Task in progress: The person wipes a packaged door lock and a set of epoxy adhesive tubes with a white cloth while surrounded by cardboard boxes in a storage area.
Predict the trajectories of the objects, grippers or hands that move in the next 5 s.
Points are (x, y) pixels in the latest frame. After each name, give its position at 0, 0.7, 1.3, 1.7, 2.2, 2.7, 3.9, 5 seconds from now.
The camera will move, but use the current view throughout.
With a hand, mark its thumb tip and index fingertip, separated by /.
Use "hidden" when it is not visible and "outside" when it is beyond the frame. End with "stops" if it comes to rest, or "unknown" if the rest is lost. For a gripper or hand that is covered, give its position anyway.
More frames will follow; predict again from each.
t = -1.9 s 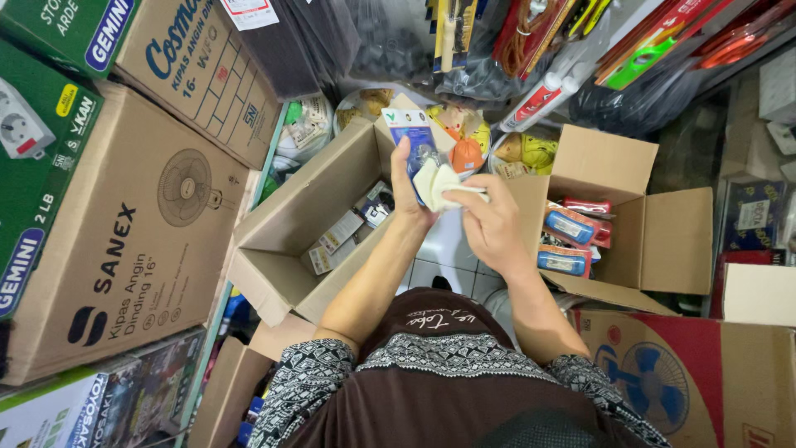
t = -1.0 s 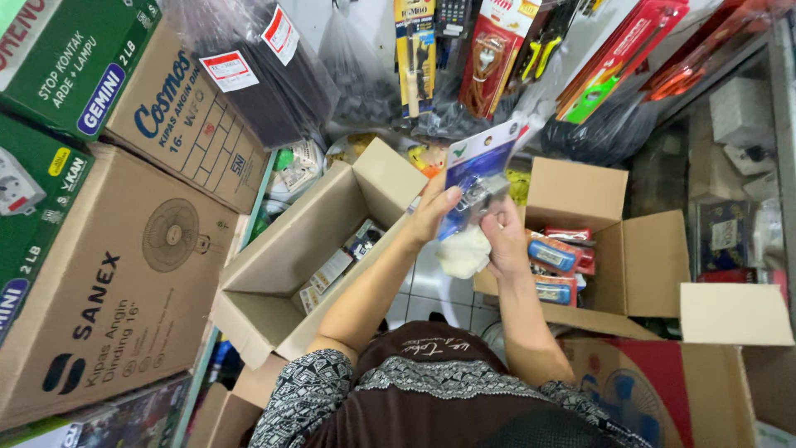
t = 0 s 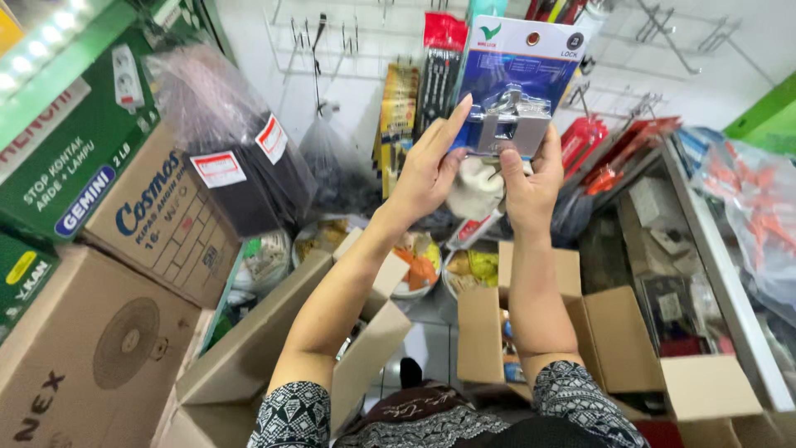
blue packaged padlock: (516, 87) outside outside outside outside outside hidden hidden
white cloth: (475, 188) outside outside outside outside outside (413, 229) (400, 367)
left hand: (460, 152)/(466, 99) outside outside outside outside outside (417, 237)/(416, 215) (386, 389)/(374, 358)
right hand: (507, 145)/(532, 113) outside outside outside outside outside (418, 218)/(416, 206) (424, 352)/(415, 327)

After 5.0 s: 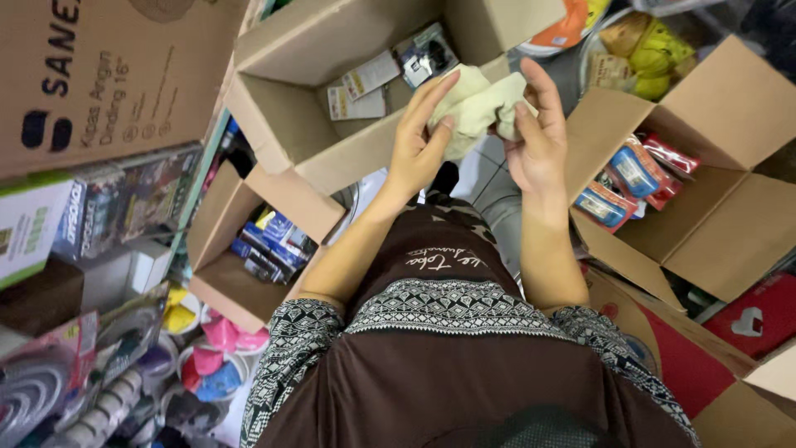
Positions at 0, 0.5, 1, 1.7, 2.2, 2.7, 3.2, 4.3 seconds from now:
white cloth: (478, 106) (439, 123) (416, 127) (415, 143) (434, 130) (466, 78) (468, 25) (431, 31)
left hand: (449, 120)/(456, 75) (390, 128)/(378, 91) (402, 137)/(378, 47) (400, 178)/(394, 97) (416, 126)/(420, 106) (457, 87)/(457, 69) (408, 46)/(406, 23) (422, 48)/(413, 25)
right hand: (518, 105)/(527, 66) (493, 145)/(496, 128) (469, 168)/(473, 153) (436, 156)/(431, 129) (453, 120)/(446, 104) (460, 77)/(477, 51) (471, 26)/(495, 1) (431, 39)/(429, 25)

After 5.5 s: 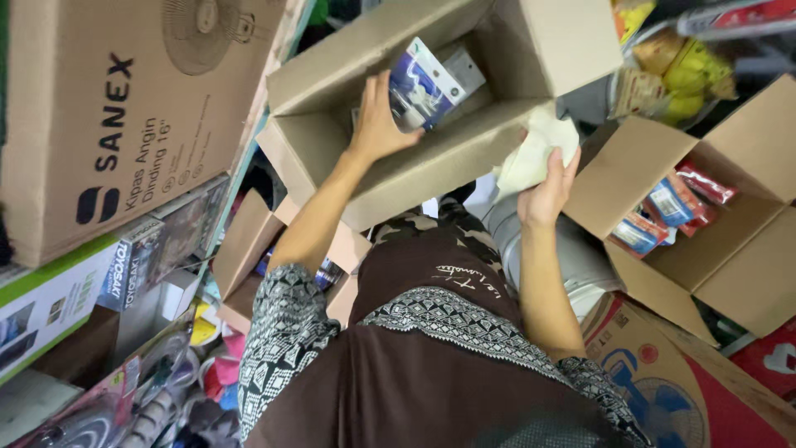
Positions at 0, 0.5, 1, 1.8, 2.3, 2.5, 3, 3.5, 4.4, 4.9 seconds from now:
white cloth: (537, 152) (598, 155) (609, 179) (643, 151) (658, 136) outside (596, 179) (720, 189) (662, 188) (587, 221)
blue packaged padlock: (423, 87) (575, 54) (615, 32) (571, 86) (556, 88) (596, 75) (548, 104) (581, 90) (539, 14) (583, 37)
left hand: (421, 131)/(387, 69) (555, 186)/(515, 66) (545, 114)/(566, 75) (580, 159)/(595, 113) (568, 150)/(580, 117) (557, 150)/(570, 112) (573, 179)/(582, 136) (556, 160)/(561, 132) (480, 82)/(488, 54) (535, 95)/(550, 65)
right hand: (559, 148)/(568, 125) (582, 147)/(609, 113) (625, 185)/(651, 145) (669, 170)/(663, 140) (665, 181)/(655, 157) outside (610, 200)/(599, 180) (748, 216)/(747, 183) (702, 207)/(708, 163) (604, 236)/(596, 203)

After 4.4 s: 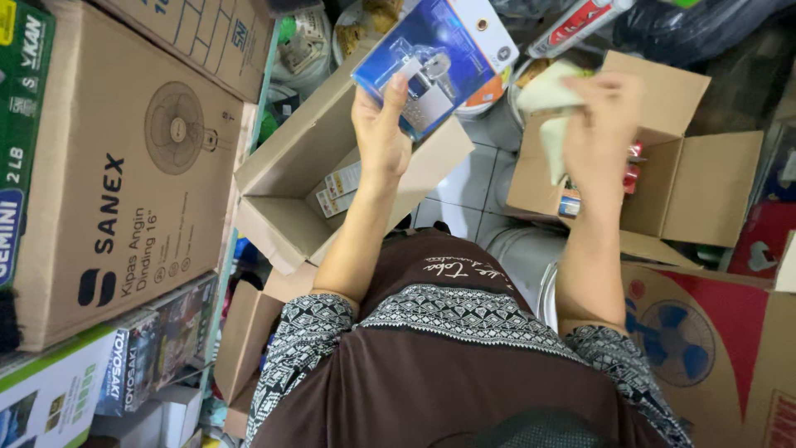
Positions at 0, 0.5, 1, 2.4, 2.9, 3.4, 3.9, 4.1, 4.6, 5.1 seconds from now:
white cloth: (552, 106) (515, 150) (511, 81) (511, 139) (514, 163) (506, 174) (495, 173) (491, 186) (493, 190) (536, 164)
blue packaged padlock: (435, 60) (477, 62) (478, 64) (495, 86) (503, 72) (485, 58) (559, 77) (526, 84) (488, 92) (481, 97)
left hand: (397, 80)/(396, 64) (437, 76)/(440, 57) (437, 80)/(440, 62) (469, 113)/(466, 97) (445, 87)/(461, 69) (434, 86)/(458, 62) (505, 130)/(448, 71) (458, 95)/(486, 79) (466, 99)/(478, 82) (457, 99)/(479, 85)
right hand: (585, 108)/(567, 73) (533, 157)/(513, 132) (517, 134)/(510, 91) (534, 128)/(519, 106) (545, 119)/(530, 109) (487, 149)/(516, 81) (524, 139)/(544, 106) (517, 150)/(520, 117) (534, 137)/(528, 130) (541, 126)/(568, 103)

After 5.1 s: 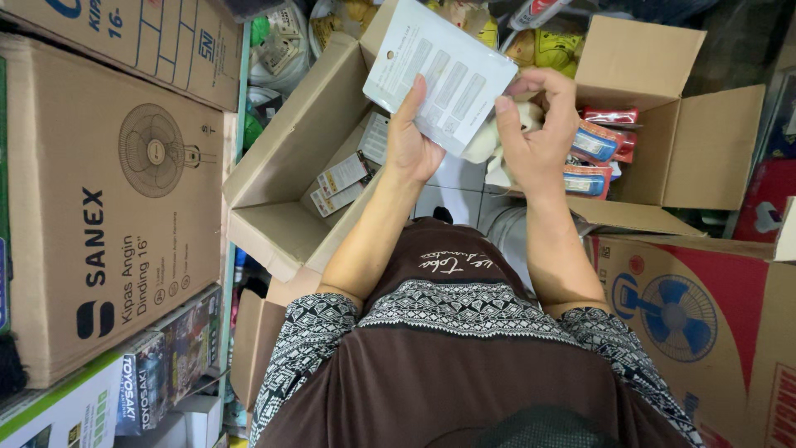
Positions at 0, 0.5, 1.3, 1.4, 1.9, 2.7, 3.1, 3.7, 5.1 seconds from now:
white cloth: (502, 139) (498, 139) (502, 145) (498, 151) (504, 153) (483, 161) (474, 165) (491, 167) (499, 164)
left hand: (417, 82)/(439, 64) (418, 80)/(452, 69) (425, 85)/(452, 73) (427, 87)/(448, 72) (460, 128)/(459, 100) (451, 116)/(435, 93) (445, 114)/(430, 94) (467, 125)/(445, 82) (469, 143)/(445, 95)
right hand: (502, 99)/(526, 73) (495, 114)/(522, 92) (514, 112)/(528, 100) (512, 113)/(522, 100) (508, 117)/(514, 107) (479, 123)/(482, 100) (468, 127)/(469, 92) (491, 123)/(499, 95) (511, 101)/(506, 120)

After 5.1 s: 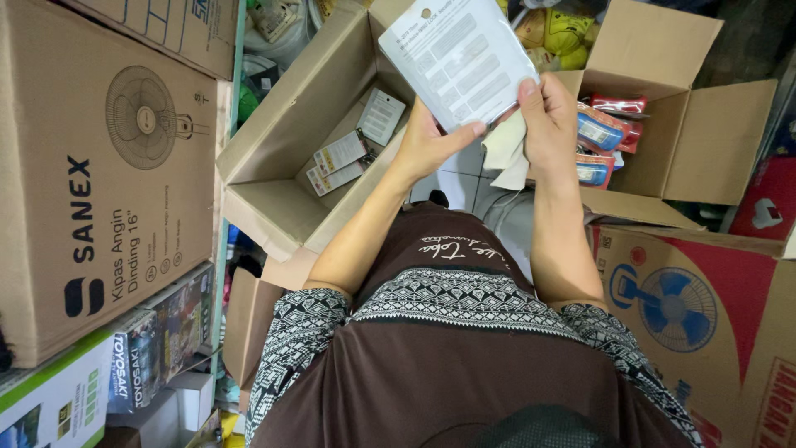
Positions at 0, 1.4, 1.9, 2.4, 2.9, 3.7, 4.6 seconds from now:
white cloth: (507, 149) (472, 69) (512, 71) (574, 145) (598, 88) outside hidden
blue packaged padlock: (458, 62) (473, 120) (478, 105) (476, 45) (528, 1) outside hidden
left hand: (478, 126)/(457, 71) (474, 162)/(477, 113) (471, 158)/(473, 107) (482, 122)/(472, 71) (554, 104)/(529, 36) (567, 4)/outside unknown
right hand: (525, 82)/(518, 104) (481, 81)/(483, 52) (506, 82)/(525, 60) (567, 139)/(584, 116) (551, 76)/(588, 33) outside unknown

